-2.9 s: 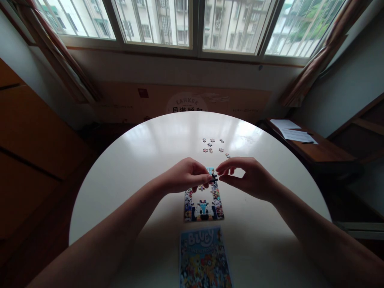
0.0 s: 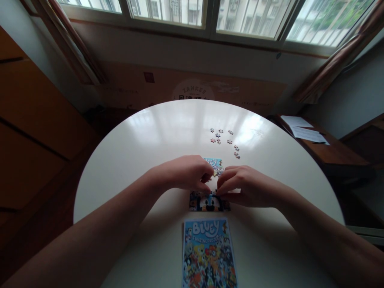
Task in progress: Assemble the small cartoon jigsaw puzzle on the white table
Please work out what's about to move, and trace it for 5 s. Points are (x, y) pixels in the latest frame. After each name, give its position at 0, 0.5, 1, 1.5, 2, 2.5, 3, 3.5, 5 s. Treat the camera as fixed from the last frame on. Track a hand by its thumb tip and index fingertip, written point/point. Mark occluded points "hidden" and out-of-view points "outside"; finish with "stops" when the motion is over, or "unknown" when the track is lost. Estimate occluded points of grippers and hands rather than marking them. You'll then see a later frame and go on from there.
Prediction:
dark blue jigsaw piece: (218, 135) (218, 135) (218, 135) (218, 135) (218, 135) (218, 135) (216, 135) (217, 131) (208, 175)
left hand: (207, 192)/(201, 186) (206, 193)/(200, 186) (206, 191)/(200, 186) (204, 179)/(194, 176) (192, 144)/(182, 149) (187, 140)/(178, 145) (188, 141)/(179, 146) (188, 142)/(180, 146) (206, 178)/(201, 182)
right hand: (223, 198)/(217, 200) (226, 197)/(223, 205) (226, 194)/(224, 199) (226, 194)/(226, 200) (221, 191)/(217, 195) (230, 142)/(224, 141) (216, 137)/(218, 136) (216, 133)/(218, 132) (211, 182)/(208, 176)

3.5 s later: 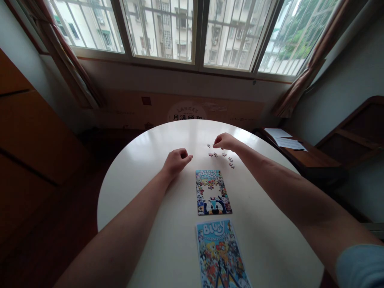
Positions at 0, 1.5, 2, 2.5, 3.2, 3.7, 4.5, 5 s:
dark blue jigsaw piece: (214, 146) (213, 182) (213, 184) (212, 186) (211, 187) (211, 182) stops
left hand: (192, 157)/(185, 161) (211, 185)/(207, 189) (211, 187)/(207, 192) (211, 188)/(207, 191) (209, 191)/(206, 193) (210, 185)/(206, 188) stops
right hand: (213, 148)/(215, 147) (216, 188)/(213, 184) (216, 189)/(212, 187) (215, 189)/(211, 188) (215, 187)/(214, 188) (214, 188)/(214, 185) stops

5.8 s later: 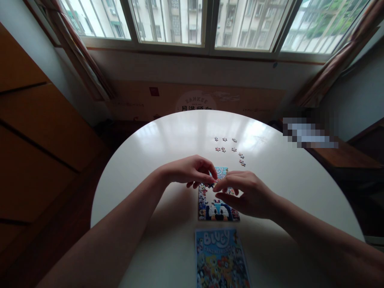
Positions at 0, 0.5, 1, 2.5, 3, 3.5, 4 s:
dark blue jigsaw piece: (211, 186) (212, 188) (213, 187) (208, 202) stops
left hand: (217, 183)/(215, 182) (218, 187)/(209, 177) (221, 179)/(212, 176) (203, 201)/(201, 191) (204, 200)/(200, 191) (208, 196)/(199, 187) (208, 196)/(202, 188)
right hand: (218, 196)/(219, 194) (215, 193)/(222, 188) (214, 194)/(223, 186) (220, 209)/(213, 211) (231, 193)/(225, 198) (239, 200)/(232, 206) (238, 202)/(233, 210)

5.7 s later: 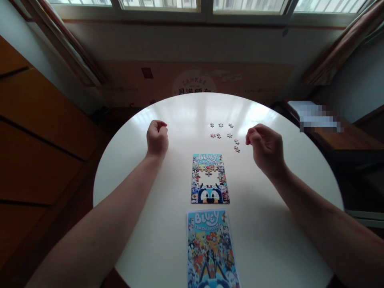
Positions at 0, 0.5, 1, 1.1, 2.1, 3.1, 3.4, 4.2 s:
left hand: (166, 131)/(166, 127) (165, 139)/(164, 133) (167, 139)/(166, 134) (167, 139)/(168, 135) (184, 135)/(178, 130) (174, 129)/(174, 126) (173, 130)/(173, 126) (172, 128)/(171, 122)
right hand: (250, 130)/(248, 144) (256, 123)/(256, 118) (242, 134)/(239, 128) (242, 134)/(238, 128) (246, 133)/(242, 130) (245, 127)/(240, 124) (251, 123)/(245, 120) (221, 126)/(221, 124)

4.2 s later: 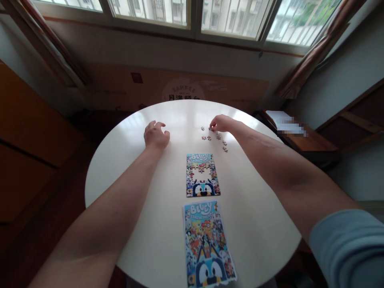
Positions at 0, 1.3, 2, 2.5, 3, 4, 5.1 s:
multicolored jigsaw piece: (211, 129) (210, 128) (206, 176) (219, 152) (235, 153) (234, 154) (207, 177)
left hand: (165, 131)/(165, 126) (167, 130)/(170, 127) (169, 135)/(171, 134) (168, 134)/(170, 133) (168, 134)/(169, 134) (168, 134)/(170, 135) (191, 178)/(183, 173)
right hand: (211, 130)/(211, 128) (213, 132)/(212, 131) (209, 176)/(205, 176) (223, 155)/(221, 155) (239, 154)/(234, 153) (235, 155)/(233, 154) (212, 180)/(210, 181)

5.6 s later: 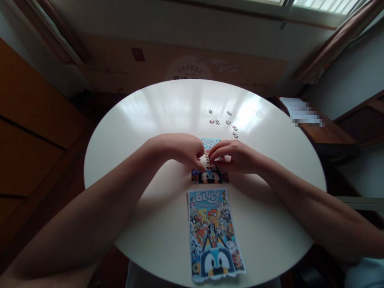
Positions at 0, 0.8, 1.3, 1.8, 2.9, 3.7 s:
left hand: (203, 171)/(190, 166) (202, 171)/(189, 166) (202, 171)/(190, 166) (202, 171)/(191, 166) (187, 117)/(174, 125) (162, 115)/(169, 115)
right hand: (214, 164)/(211, 166) (214, 167)/(209, 169) (220, 167)/(209, 169) (221, 164)/(215, 166) (219, 162)/(213, 164) (245, 121)/(241, 117)

